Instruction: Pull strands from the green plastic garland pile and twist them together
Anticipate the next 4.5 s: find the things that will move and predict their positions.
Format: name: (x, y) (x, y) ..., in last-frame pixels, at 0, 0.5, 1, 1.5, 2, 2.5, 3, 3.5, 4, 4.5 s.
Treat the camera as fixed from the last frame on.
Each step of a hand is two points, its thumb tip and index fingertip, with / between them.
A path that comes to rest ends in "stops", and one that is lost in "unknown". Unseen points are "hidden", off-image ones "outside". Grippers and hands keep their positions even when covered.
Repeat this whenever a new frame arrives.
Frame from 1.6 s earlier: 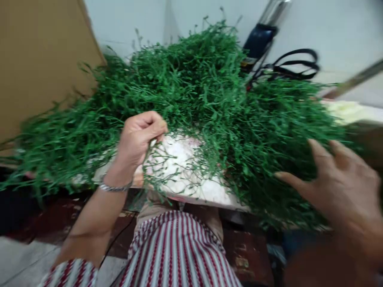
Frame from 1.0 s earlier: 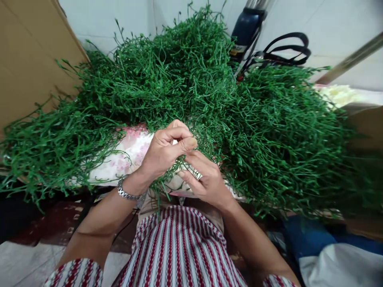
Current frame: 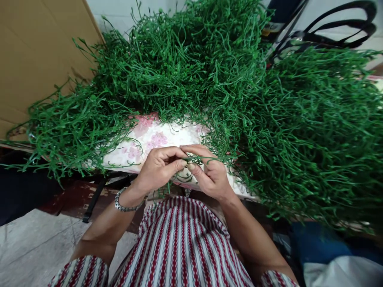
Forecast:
green plastic branched stem: (186, 166) (184, 174) (186, 228) (160, 190) (176, 169) (170, 178) (162, 170) (178, 200) (180, 216) (166, 253)
left hand: (187, 162)/(187, 162) (182, 168)/(184, 174) (166, 212)/(161, 228) (164, 187)/(159, 201) (181, 163)/(187, 165) (174, 171)/(172, 182) (167, 154)/(168, 160) (175, 194)/(171, 205) (165, 212)/(161, 220) (139, 224)/(139, 234)
right hand: (188, 165)/(184, 151) (183, 176)/(180, 164) (191, 230)/(208, 235) (249, 202)/(248, 216) (173, 173)/(171, 156) (174, 191)/(176, 197) (193, 184)/(192, 191) (183, 202)/(191, 205) (189, 228)/(204, 228) (214, 238)/(228, 243)

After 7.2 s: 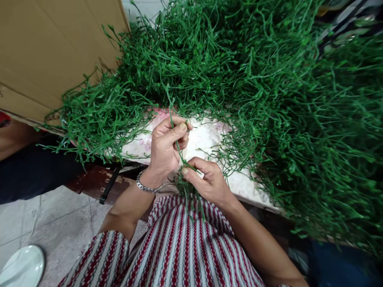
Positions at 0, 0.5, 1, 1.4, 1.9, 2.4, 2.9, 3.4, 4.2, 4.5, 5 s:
green plastic branched stem: (181, 159) (178, 160) (188, 163) (192, 165) (174, 168) (178, 154) (179, 172) (192, 155) (205, 146) (217, 153) (230, 225)
left hand: (189, 124)/(186, 127) (166, 126)/(164, 131) (179, 140)/(177, 145) (183, 148)/(183, 152) (176, 149)/(174, 153) (185, 138)/(182, 144) (158, 140)/(158, 143) unknown
right hand: (184, 169)/(188, 178) (188, 171)/(191, 179) (187, 168)/(186, 168) (209, 162)/(193, 163) unknown

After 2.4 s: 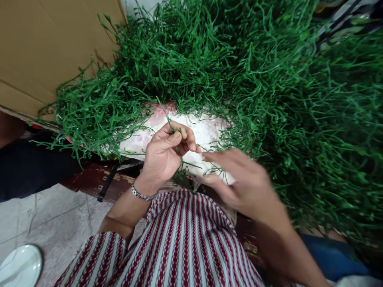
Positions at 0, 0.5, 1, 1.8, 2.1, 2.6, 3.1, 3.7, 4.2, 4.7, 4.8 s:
green plastic branched stem: (178, 147) (179, 167) (191, 149) (205, 141) (217, 148) (229, 217) (227, 163) (232, 215) (229, 190) (207, 160) (208, 158)
left hand: (186, 131)/(182, 138) (158, 134)/(158, 137) unknown
right hand: (211, 174)/(208, 157) (188, 173)/(188, 177) (196, 148)/(194, 157) (229, 154)/(216, 137) (218, 165)/(208, 158) (229, 208)/(231, 216) (226, 172)/(222, 176) (227, 216)/(235, 225) (218, 194)/(224, 199) (219, 185)/(216, 192) (220, 194)/(218, 201)

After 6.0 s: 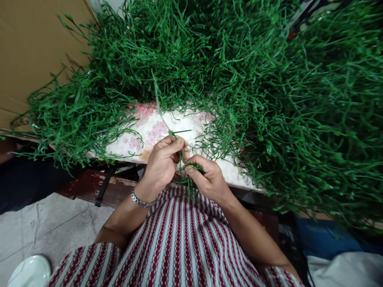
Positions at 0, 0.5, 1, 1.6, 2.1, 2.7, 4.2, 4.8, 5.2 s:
green plastic branched stem: (177, 143) (191, 157) (190, 161) (187, 158) (183, 156) (186, 150) (223, 161) (231, 160) (240, 152)
left hand: (187, 141)/(184, 145) (189, 166)/(190, 160) (187, 165)/(186, 164) (189, 165)/(186, 162) (187, 159)/(182, 164) (188, 158)/(184, 161) (201, 160)/(200, 169) (222, 157)/(222, 167) (216, 153)/(219, 162)
right hand: (185, 167)/(189, 175) (194, 158)/(199, 166) (190, 168)/(193, 169) (191, 167)/(189, 166) (187, 168)/(189, 169) (190, 163)/(192, 162) (208, 171)/(207, 173) (223, 174)/(230, 179) (226, 175)/(224, 176)

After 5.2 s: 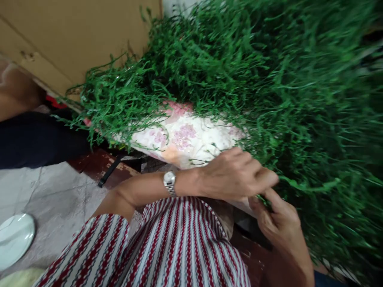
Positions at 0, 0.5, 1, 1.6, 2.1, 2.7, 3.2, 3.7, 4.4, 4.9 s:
green plastic branched stem: (281, 182) (222, 141) (229, 145) (222, 150) (216, 162) (210, 162) (210, 183) (212, 166) (208, 159) (201, 153)
left hand: (258, 175)/(258, 186) (227, 131)/(218, 136) (233, 141)/(227, 148) (228, 154)/(223, 160) (225, 176)/(220, 170) (208, 172)/(210, 170) (204, 184)/(199, 189) (209, 170)/(202, 174) (217, 169)/(212, 170) (213, 162)/(204, 166)

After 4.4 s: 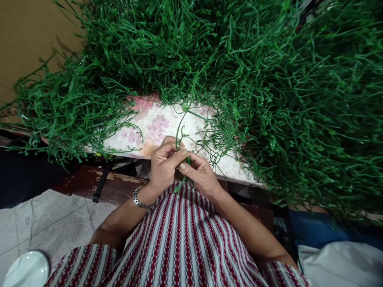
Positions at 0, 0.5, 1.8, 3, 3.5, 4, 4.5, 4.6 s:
green plastic branched stem: (178, 143) (168, 140) hidden hidden hidden hidden hidden hidden
green plastic branched stem: hidden hidden hidden hidden hidden hidden (198, 143) (186, 138)
left hand: (188, 151)/(184, 153) (181, 145)/(174, 152) (69, 110)/(61, 94) (92, 140)/(96, 158) (95, 89)/(92, 97) (163, 128)/(167, 126) (202, 137)/(202, 140) (186, 134)/(187, 140)
right hand: (179, 164)/(178, 162) (183, 170)/(184, 181) (191, 177)/(196, 181) unknown

